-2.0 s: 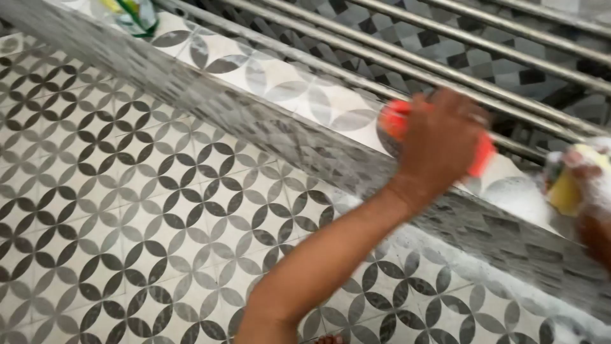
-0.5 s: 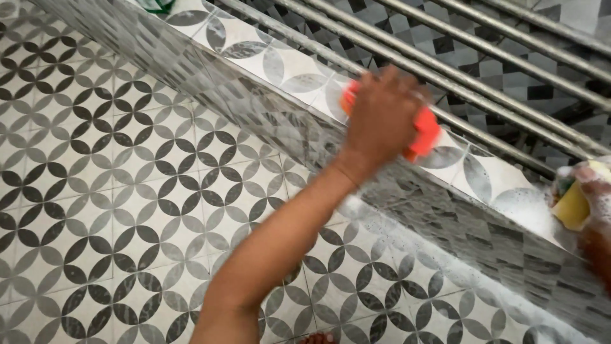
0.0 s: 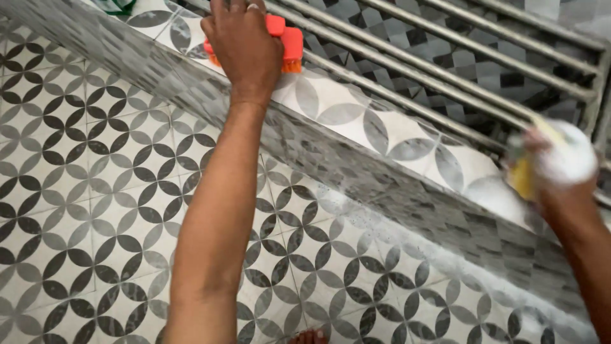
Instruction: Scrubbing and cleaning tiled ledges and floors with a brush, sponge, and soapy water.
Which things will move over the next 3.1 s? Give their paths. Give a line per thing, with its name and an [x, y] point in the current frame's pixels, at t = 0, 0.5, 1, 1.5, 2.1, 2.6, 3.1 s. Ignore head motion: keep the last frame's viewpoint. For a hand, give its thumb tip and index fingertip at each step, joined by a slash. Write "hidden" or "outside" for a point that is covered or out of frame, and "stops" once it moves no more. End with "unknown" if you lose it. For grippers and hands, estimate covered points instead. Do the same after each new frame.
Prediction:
red-orange scrub brush: [258, 44] [252, 52] [251, 51] [249, 55] [241, 55] [255, 57] [419, 136]
yellow and green sponge: [531, 167] [307, 52] [319, 61] [334, 93] [327, 114] [439, 159] [522, 192]
left hand: [259, 28]/[257, 6] [261, 35]/[260, 19] [256, 33]/[256, 15] [256, 34]/[255, 19] [250, 33]/[250, 14] [265, 47]/[264, 26] [442, 129]/[445, 118]
right hand: [532, 129]/[523, 136] [297, 61]/[291, 33] [305, 30]/[299, 44] [307, 81]/[306, 81] [341, 124]/[348, 110] [420, 174]/[436, 156] [502, 197]/[498, 192]

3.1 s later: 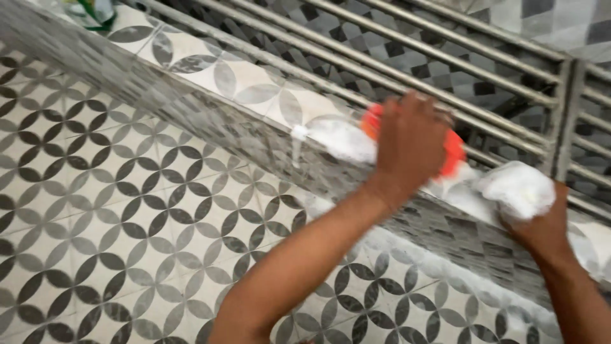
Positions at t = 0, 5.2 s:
red-orange scrub brush: [414, 140] [187, 12]
left hand: [437, 132]/[440, 121] [211, 22]/[170, 8]

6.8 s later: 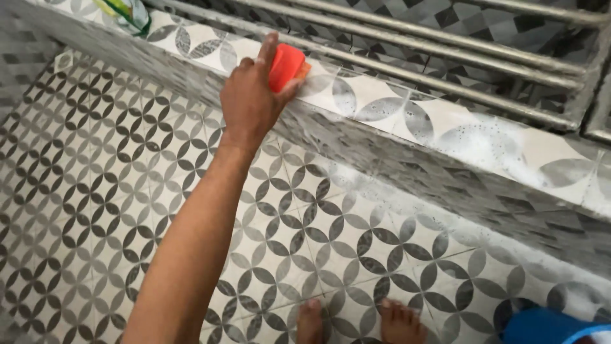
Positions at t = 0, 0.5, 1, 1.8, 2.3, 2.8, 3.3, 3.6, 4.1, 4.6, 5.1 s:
red-orange scrub brush: [284, 71] [275, 71] [243, 80] [332, 172] [413, 195] [307, 144] [379, 182] [331, 174] [380, 193] [277, 144] [294, 142]
yellow and green sponge: hidden hidden hidden [339, 153] [396, 134] [414, 136] [417, 130] [415, 124] [413, 121] [420, 119] [413, 123]
left hand: [298, 84]/[270, 30] [286, 90]/[256, 24] [270, 89]/[220, 66] [343, 171]/[315, 168] [430, 197]/[389, 186] [327, 146]/[291, 143] [395, 189]/[359, 175] [336, 179]/[313, 167] [362, 195]/[367, 187] [285, 151]/[273, 146] [312, 156]/[267, 137]
right hand: [389, 303]/[398, 307] [379, 301]/[389, 309] [411, 312]/[420, 312] [325, 169]/[322, 145] [379, 154]/[391, 141] [418, 149]/[400, 138] [419, 149]/[406, 135] [413, 141]/[402, 128] [413, 137]/[399, 126] [420, 134]/[407, 124] [419, 137]/[401, 126]

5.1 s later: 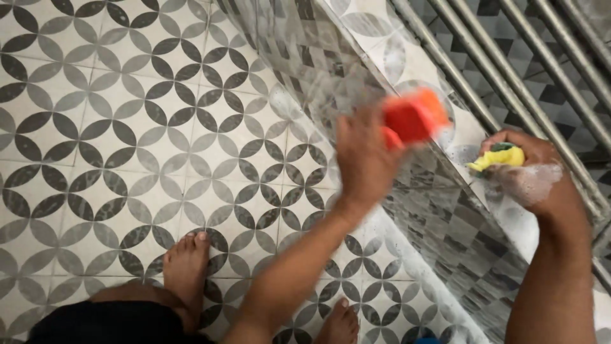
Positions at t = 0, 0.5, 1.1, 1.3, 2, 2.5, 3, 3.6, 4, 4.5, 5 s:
red-orange scrub brush: [412, 118] [344, 125] [392, 150] [369, 112] [454, 196] [387, 117] [399, 163] [373, 109] [344, 98] [364, 41] [341, 88]
yellow and green sponge: [500, 157] [502, 159] [496, 158] [501, 153] [505, 151] [497, 155] [504, 151] [515, 151] [515, 159] [527, 164] [529, 151]
left hand: [418, 142]/[386, 98] [357, 137]/[332, 123] [409, 169]/[373, 148] [391, 127]/[351, 112] [466, 207]/[422, 169] [405, 120]/[368, 104] [414, 174]/[386, 162] [389, 102]/[355, 95] [357, 92]/[326, 90] [380, 65]/[339, 21] [353, 105]/[323, 75]
right hand: [496, 171]/[488, 154] [494, 170]/[488, 153] [494, 171]/[487, 155] [499, 169]/[487, 154] [497, 161]/[491, 150] [492, 167]/[486, 153] [498, 156]/[489, 149] [494, 156]/[500, 149] [497, 161]/[498, 154] [510, 161]/[512, 155] [513, 161]/[511, 147]

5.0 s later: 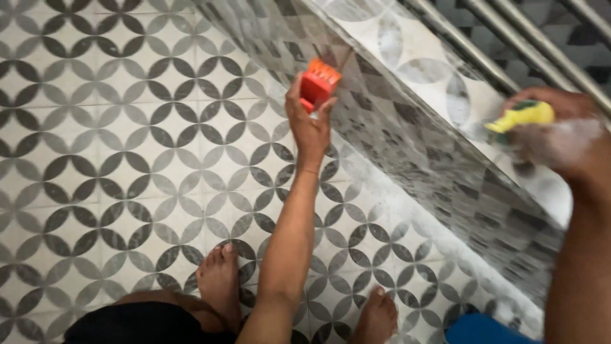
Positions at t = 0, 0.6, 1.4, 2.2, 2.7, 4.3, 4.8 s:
red-orange scrub brush: [319, 85] [346, 137] [454, 163] [373, 98] outside outside outside
yellow and green sponge: [523, 117] [505, 111] [510, 112] [508, 119] [502, 130] hidden hidden
left hand: [335, 100]/[299, 76] [360, 147]/[337, 128] [467, 180]/[434, 143] [390, 116]/[352, 83] outside [354, 28]/outside outside
right hand: [508, 129]/[504, 115] [494, 126]/[488, 113] [489, 119]/[495, 107] [496, 123]/[494, 114] [493, 138]/[489, 126] unknown

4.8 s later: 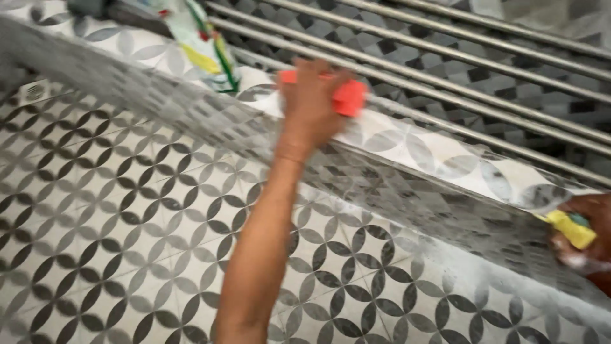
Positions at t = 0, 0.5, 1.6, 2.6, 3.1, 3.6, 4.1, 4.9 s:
red-orange scrub brush: [327, 93] [328, 77] [433, 117] [506, 108] [446, 86] [497, 114] [467, 110] [400, 85]
yellow and green sponge: hidden [569, 227] [542, 241] [540, 245] [544, 242] [540, 243] [538, 239] [533, 245]
left hand: [343, 109]/[350, 76] [353, 95]/[352, 53] [440, 115]/[460, 94] [532, 130]/[548, 89] [467, 105]/[466, 82] [515, 131]/[525, 112] [473, 127]/[484, 107] [408, 106]/[400, 83]

